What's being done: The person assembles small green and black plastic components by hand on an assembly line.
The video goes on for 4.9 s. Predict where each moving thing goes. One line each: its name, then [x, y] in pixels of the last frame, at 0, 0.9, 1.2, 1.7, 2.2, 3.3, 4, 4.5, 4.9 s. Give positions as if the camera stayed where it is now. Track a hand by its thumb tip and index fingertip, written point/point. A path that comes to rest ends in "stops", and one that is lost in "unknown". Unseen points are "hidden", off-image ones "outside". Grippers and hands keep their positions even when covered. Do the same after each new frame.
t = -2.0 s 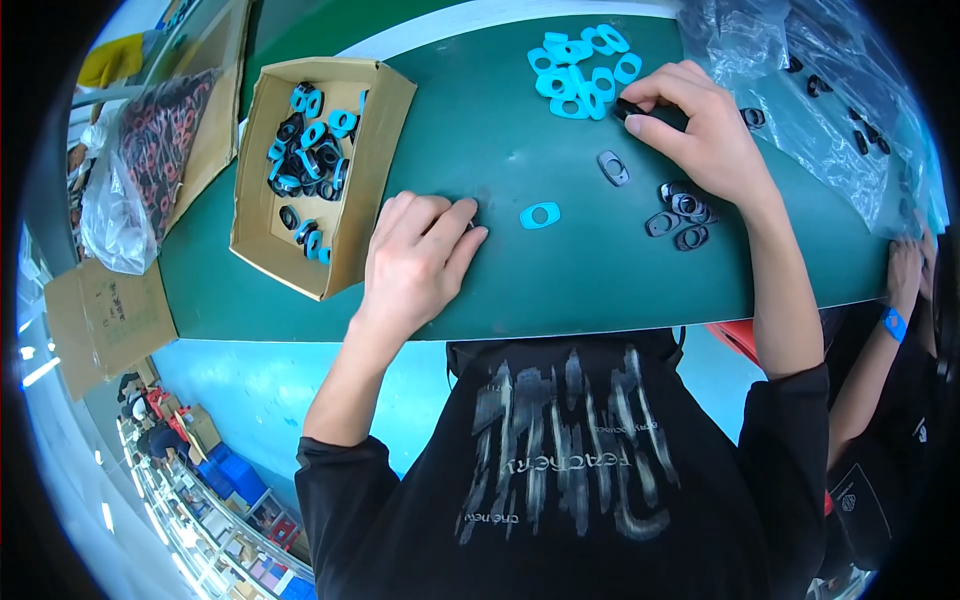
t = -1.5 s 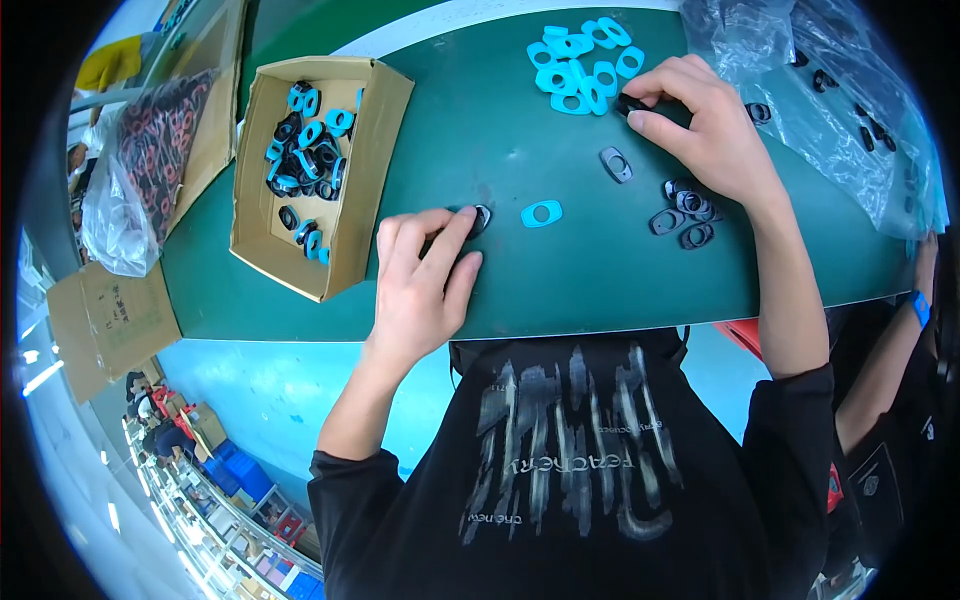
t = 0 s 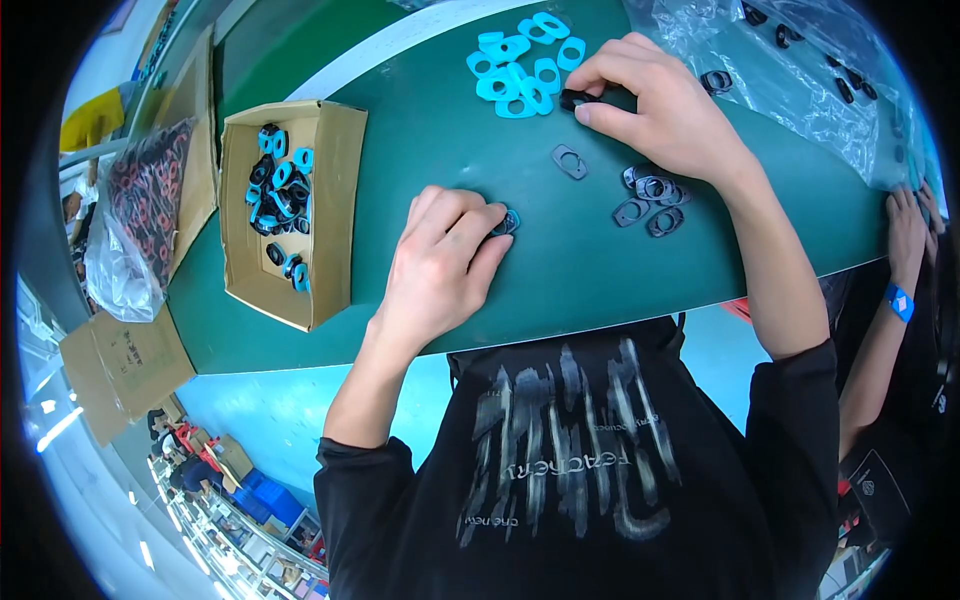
black oval plastic shell: [502, 222] [498, 223] [506, 221] [269, 203] hidden hidden hidden hidden hidden
black oval plastic shell: [578, 100] [580, 102] [583, 101] [578, 95] [580, 81] [567, 147] [499, 205] stops
teal oval plastic plate: hidden hidden hidden hidden [489, 154] [490, 209] [499, 210] stops
teal oval plastic plate: hidden hidden hidden hidden hidden hidden hidden [548, 93] [541, 139]
left hand: [498, 242]/[498, 216] [497, 244]/[489, 215] [503, 243]/[495, 217] [301, 211]/[277, 187] [491, 176]/[479, 156] [543, 185]/[530, 140] [506, 220]/[494, 194] stops
right hand: [586, 108]/[581, 86] [591, 109]/[586, 87] [594, 109]/[589, 87] [591, 105]/[582, 80] [590, 89]/[561, 59] [570, 149]/[527, 96] [571, 164]/[578, 142] [554, 133]/[566, 109] [551, 142]/[553, 133]

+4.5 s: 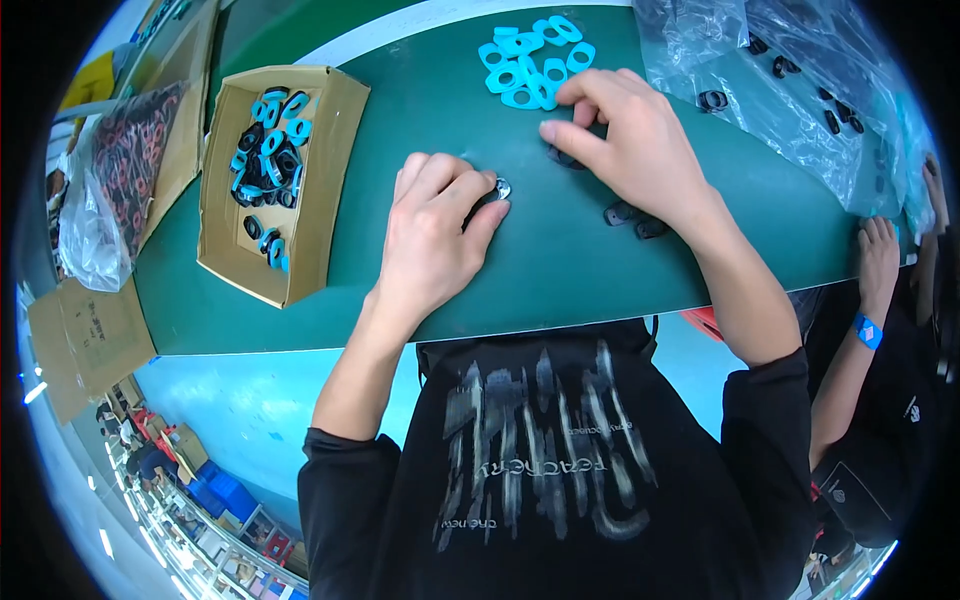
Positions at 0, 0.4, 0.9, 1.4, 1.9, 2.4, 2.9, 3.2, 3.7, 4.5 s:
dark glossy oval plate: [566, 156] [563, 146] [560, 134] [560, 148] [523, 198] [506, 190] [502, 193] [495, 197] stops
teal oval plastic plate: [552, 93] [540, 135] [528, 142] [532, 172] [516, 199] [509, 193] [508, 192] [502, 192] stops
black oval plastic shell: [713, 100] [713, 100] [713, 100] [713, 100] [713, 100] [710, 101] [702, 112] [700, 86] [745, 91] [690, 85]
left hand: [496, 206]/[493, 183] [490, 209]/[489, 182] [280, 174]/[268, 152] [515, 198]/[526, 162] [521, 217]/[519, 187] [499, 206]/[493, 177] [498, 213]/[502, 178] [494, 213]/[493, 182] [493, 212]/[491, 186] [489, 219]/[493, 190]
right hand: [554, 131]/[568, 109] [550, 139]/[553, 131] [579, 153]/[581, 127] [575, 158]/[574, 134] [573, 155]/[574, 144] [719, 116]/[707, 79] [708, 107]/[706, 87] [693, 97]/[691, 79] [761, 98]/[701, 52] [690, 74]/[673, 65]

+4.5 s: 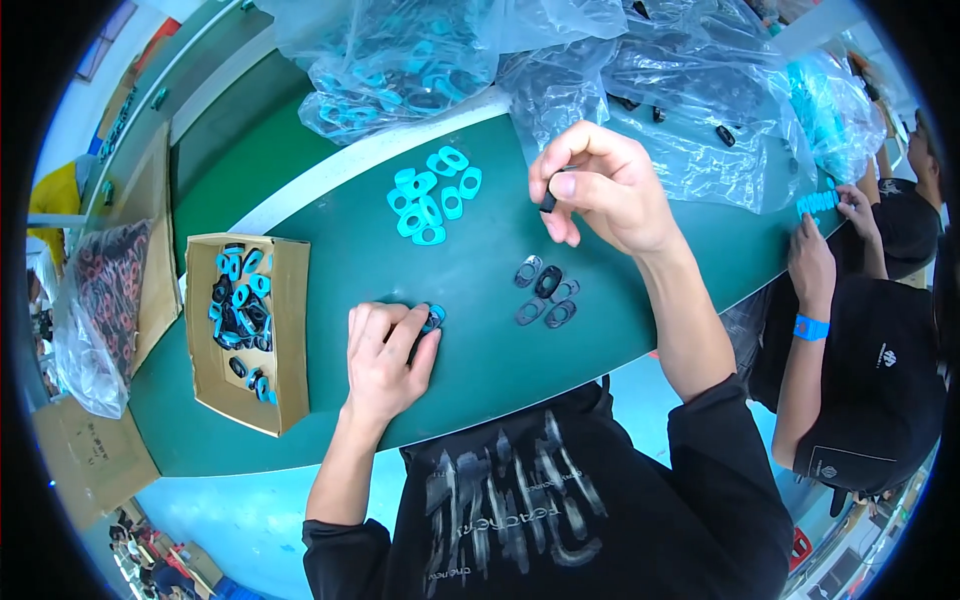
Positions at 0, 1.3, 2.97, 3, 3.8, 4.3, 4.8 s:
black oval plastic shell: [550, 195] [491, 232] [424, 267] [424, 271] [423, 283] [433, 293] [427, 295]
left hand: [429, 334]/[426, 312] [439, 327]/[434, 300] [433, 293]/[425, 291] [435, 291]/[427, 290] [439, 297]/[430, 298] [408, 291]/[398, 296] [300, 482]/[310, 494]
right hand: [556, 176]/[542, 171] [518, 212]/[508, 192] [465, 257]/[453, 238] [462, 260]/[452, 243] [451, 274]/[449, 262] [457, 265]/[439, 278] [468, 282]/[424, 273]

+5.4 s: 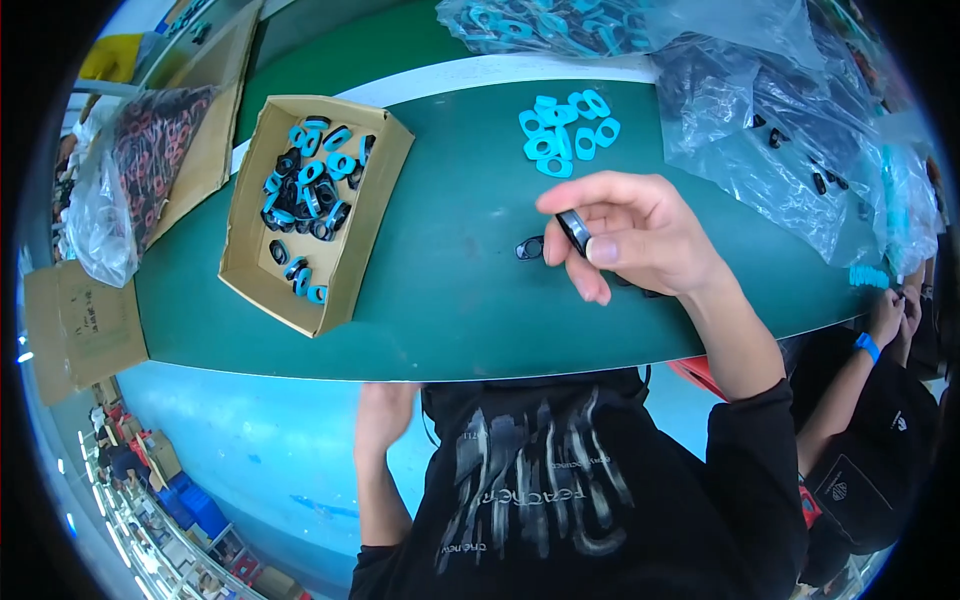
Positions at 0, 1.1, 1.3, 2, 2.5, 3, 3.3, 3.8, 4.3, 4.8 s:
black oval plastic shell: [576, 232] [546, 279] [551, 290] [551, 302] [551, 310] [549, 317] [547, 327] stops
left hand: [417, 381]/[417, 379] [525, 285]/[530, 278] [530, 305]/[529, 294] [532, 320]/[530, 303] [533, 328]/[532, 310] [525, 327]/[531, 315] [517, 320]/[522, 315] [524, 333]/[525, 322] [518, 321]/[524, 322] [491, 293]/[517, 317]
right hand: [587, 236]/[536, 203] [549, 316]/[524, 244] [549, 325]/[527, 258] [552, 338]/[531, 272] [554, 349]/[535, 284] [551, 355]/[532, 291] [546, 357]/[529, 298] [551, 360]/[532, 298] [549, 364]/[528, 304] [547, 365]/[528, 312]

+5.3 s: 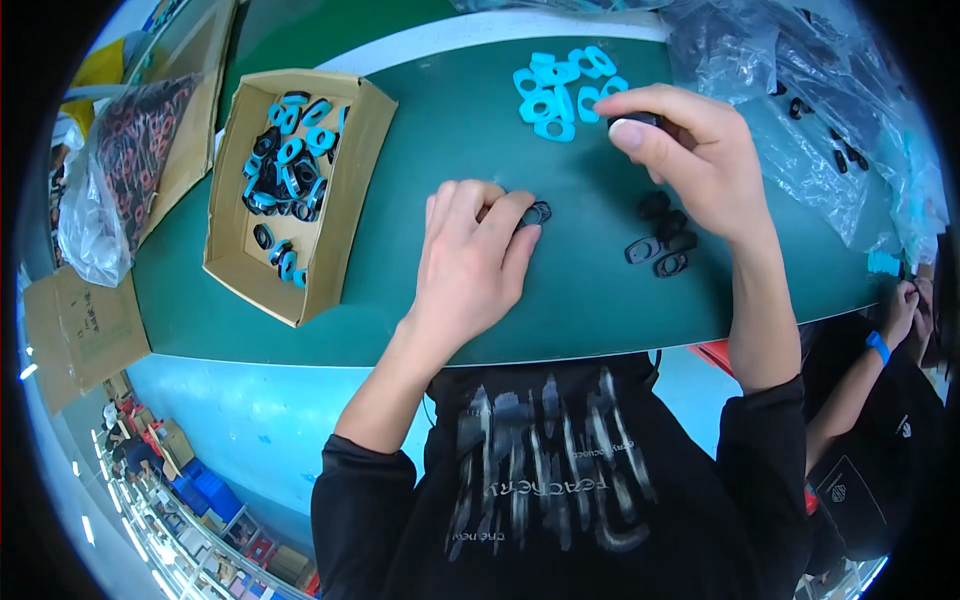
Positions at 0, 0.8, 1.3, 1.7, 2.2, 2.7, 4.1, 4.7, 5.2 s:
black oval plastic shell: [636, 123] [586, 185] [587, 165] [578, 199] [603, 156] [549, 187] [534, 201] [536, 195] [531, 190]
teal oval plastic plate: [554, 129] [564, 136] [548, 190] [536, 190] [553, 193] [536, 186] hidden hidden hidden
teal oval plastic plate: hidden hidden hidden hidden hidden hidden [581, 156] [597, 186] [587, 190]
left hand: [527, 236]/[526, 198] [531, 178]/[509, 142] [529, 206]/[540, 170] [523, 215]/[529, 175] [529, 211]/[544, 179] [511, 189]/[518, 153] [524, 214]/[536, 190] [529, 211]/[541, 183] [522, 204]/[528, 177]
right hand: [625, 139]/[599, 111] [603, 200]/[578, 168] [595, 184]/[581, 151] [562, 214]/[549, 183] [609, 178]/[592, 139] [557, 208]/[547, 171] [580, 164]/[572, 144] [603, 194]/[579, 169] [592, 200]/[591, 171]

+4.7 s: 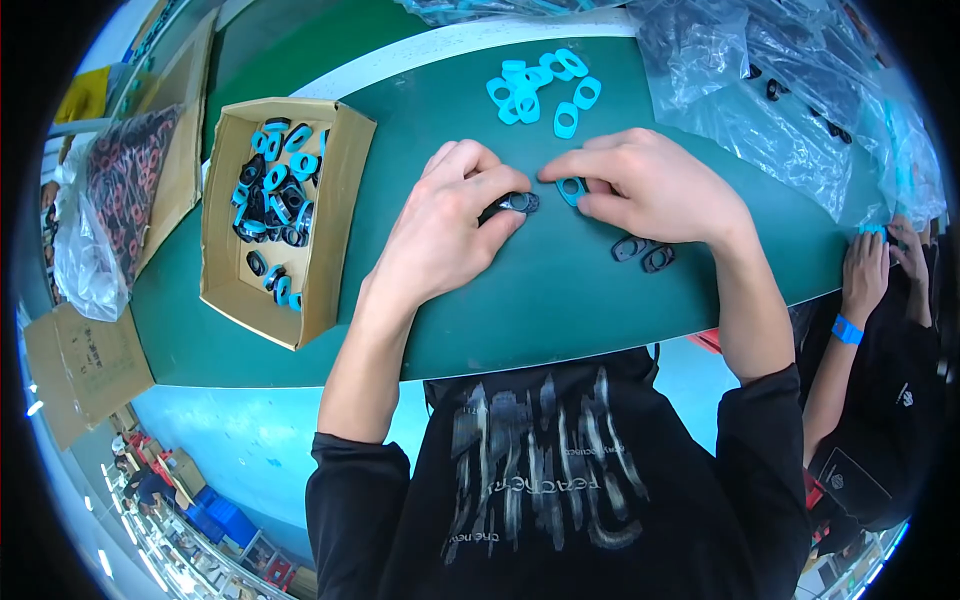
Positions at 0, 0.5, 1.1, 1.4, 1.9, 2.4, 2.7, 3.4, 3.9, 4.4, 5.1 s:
teal oval plastic plate: [571, 189] [563, 193] [577, 195] [565, 200] [528, 238] stops
teal oval plastic plate: [566, 120] [566, 120] [566, 120] [566, 120] [573, 133] [543, 195] [534, 206] [534, 206] [531, 222] [516, 230] [516, 230]
teal oval plastic plate: [586, 93] [586, 93] [586, 93] [586, 93] [586, 93] [586, 93] [584, 90] [569, 156] [562, 178] [558, 178] [553, 178]
left hand: [512, 218]/[521, 189] [505, 212]/[508, 184] [499, 210]/[504, 187] [508, 208]/[509, 188] [495, 224]/[488, 203] [293, 190]/[279, 176] [524, 110]/[535, 89] [495, 201]/[503, 173] [517, 246]/[523, 231] [461, 221]/[458, 207] [494, 191]/[502, 167]
right hand: [583, 194]/[558, 172] [573, 201]/[570, 173] [575, 202]/[576, 177] [569, 204]/[567, 180] [573, 149]/[555, 118] [555, 201]/[549, 175] [592, 116]/[587, 82] [583, 167]/[572, 142] [580, 189]/[565, 165] [522, 198]/[505, 169] [656, 226]/[628, 187]

